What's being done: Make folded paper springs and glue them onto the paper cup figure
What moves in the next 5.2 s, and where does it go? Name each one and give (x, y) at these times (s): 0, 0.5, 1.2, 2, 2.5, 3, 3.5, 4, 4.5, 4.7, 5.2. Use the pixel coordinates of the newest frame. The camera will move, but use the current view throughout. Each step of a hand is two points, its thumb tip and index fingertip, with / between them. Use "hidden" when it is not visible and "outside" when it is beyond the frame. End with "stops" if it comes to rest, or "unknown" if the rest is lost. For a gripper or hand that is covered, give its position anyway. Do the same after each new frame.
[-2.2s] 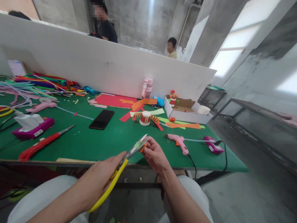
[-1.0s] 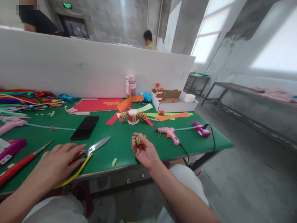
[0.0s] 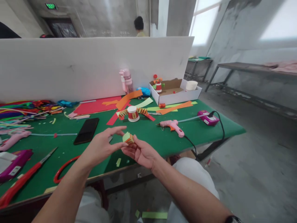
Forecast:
green and orange folded paper spring: (128, 139) (130, 135) (129, 134) (130, 134) (126, 138) (123, 140) (128, 102) (130, 105) (132, 107) (132, 107) (138, 115)
left hand: (127, 142)/(126, 130) (128, 136)/(128, 129) (121, 134)/(124, 130) (129, 136)/(128, 130) (125, 142)/(124, 130) (124, 139)/(120, 130) (131, 105)/(127, 101) unknown
right hand: (133, 133)/(126, 140) (136, 131)/(127, 136) (132, 134)/(134, 133) (131, 133)/(133, 132) (131, 132)/(128, 139) (129, 134)/(124, 142) (147, 128)/(142, 132) (144, 131)/(143, 134) (144, 132)/(143, 134) (143, 133)/(142, 135) (147, 125)/(147, 126)

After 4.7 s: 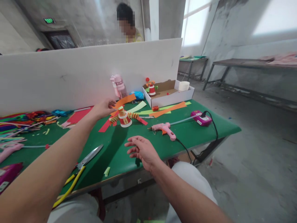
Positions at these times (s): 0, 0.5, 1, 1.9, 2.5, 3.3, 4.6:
green and orange folded paper spring: (122, 112) (123, 120) (124, 146) (121, 148) (115, 151) (112, 150) (115, 151)
pink hot glue gun: (165, 129) (165, 129) (165, 129) (164, 130) (146, 127) (132, 136) (132, 138)
left hand: (119, 110)/(117, 105) (121, 122)/(121, 110) (120, 149)/(121, 139) (116, 147)/(115, 139) (113, 147)/(112, 142) (112, 146)/(111, 141) (115, 147)/(113, 141)
right hand: (131, 138)/(129, 141) (133, 130)/(134, 131) (122, 147)/(125, 141) (167, 128)/(171, 129) (146, 128)/(146, 133) (134, 143)/(135, 143) (134, 145)/(135, 144)

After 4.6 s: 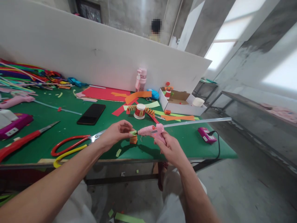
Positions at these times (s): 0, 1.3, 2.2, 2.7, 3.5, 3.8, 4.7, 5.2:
green and orange folded paper spring: (134, 138) (135, 136) (137, 131) (140, 130) (142, 132) (139, 133) (130, 134) (136, 136)
pink hot glue gun: (154, 131) (159, 130) (181, 135) stops
left hand: (137, 134)/(131, 128) (135, 132)/(130, 127) (135, 127)/(131, 125) (138, 129)/(138, 127) (137, 133)/(143, 131) (139, 133)/(143, 130) (136, 131)/(130, 128) (139, 136)/(134, 132)
right hand: (155, 138)/(153, 138) (160, 133)/(159, 135) (141, 135)/(139, 131) (138, 132)/(137, 126) (140, 132)/(137, 126) (141, 132)/(138, 126) (136, 135)/(132, 138) (136, 136)/(137, 138)

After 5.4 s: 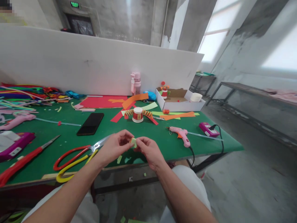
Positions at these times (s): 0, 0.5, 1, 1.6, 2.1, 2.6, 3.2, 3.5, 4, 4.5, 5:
green and orange folded paper spring: (134, 143) (134, 144) (135, 143) (134, 143) (136, 140) (136, 143) (136, 136) (137, 137) (134, 139) stops
left hand: (137, 143)/(134, 139) (136, 142)/(131, 145) (137, 140)/(131, 144) (133, 132)/(130, 143) (142, 140)/(136, 148) (140, 138)/(131, 147) (136, 132)/(134, 144) (130, 129)/(128, 131) (132, 132)/(129, 133) (133, 139)/(131, 135) (133, 142)/(130, 136)
right hand: (135, 138)/(135, 142) (136, 141)/(136, 144) (131, 144)/(132, 145) (136, 136)/(136, 143) (138, 136)/(137, 143) (137, 137)/(137, 142) (133, 141)/(136, 132) (138, 137)/(139, 135) (134, 139)/(135, 137) (132, 143)/(133, 137) (131, 142)/(132, 137)

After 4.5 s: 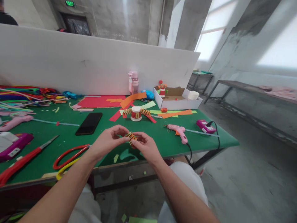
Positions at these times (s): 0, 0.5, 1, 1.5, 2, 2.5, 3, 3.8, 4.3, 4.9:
green and orange folded paper spring: (131, 138) (131, 138) (130, 137) (133, 133) (134, 134) (128, 140) (133, 123) (137, 107) stops
left hand: (131, 137)/(129, 133) (131, 140)/(128, 134) (128, 131)/(127, 128) (127, 133)/(127, 130) (127, 134)/(129, 133) (129, 144)/(131, 131) unknown
right hand: (130, 140)/(132, 135) (130, 140)/(130, 135) (133, 137)/(133, 135) (137, 133)/(136, 134) (137, 131)/(135, 135) (134, 138)/(133, 138) (144, 110)/(142, 114) (154, 106)/(154, 107) (150, 107)/(151, 104) (136, 115)/(138, 107)

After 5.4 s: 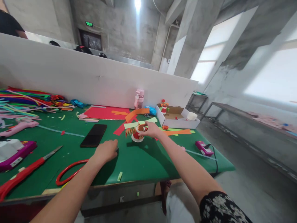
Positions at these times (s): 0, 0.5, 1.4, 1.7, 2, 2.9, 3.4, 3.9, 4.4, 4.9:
green and orange folded paper spring: (142, 126) (139, 144) (140, 145) (139, 144) (138, 144) (131, 137) (128, 134) (127, 133) (124, 132) (124, 132)
pink hot glue gun: (183, 149) (183, 149) (183, 149) (183, 149) (183, 149) (183, 149) (179, 151) (180, 141) (162, 137) (154, 141)
paper cup figure with spring arms: (138, 134) (137, 155) (138, 153) (137, 153) (137, 155) (137, 151) stops
left hand: (112, 150)/(115, 147) (120, 139)/(121, 136) (140, 146)/(142, 138) (137, 143)/(139, 131) (139, 147)/(140, 137) unknown
right hand: (139, 135)/(140, 127) (139, 156)/(138, 145) (136, 159)/(141, 148) (138, 158)/(144, 153) (139, 155)/(137, 131) (145, 148)/(150, 130) (180, 151)/(181, 154) (179, 142)/(179, 146) (161, 141)/(161, 148) (155, 145)/(160, 152)

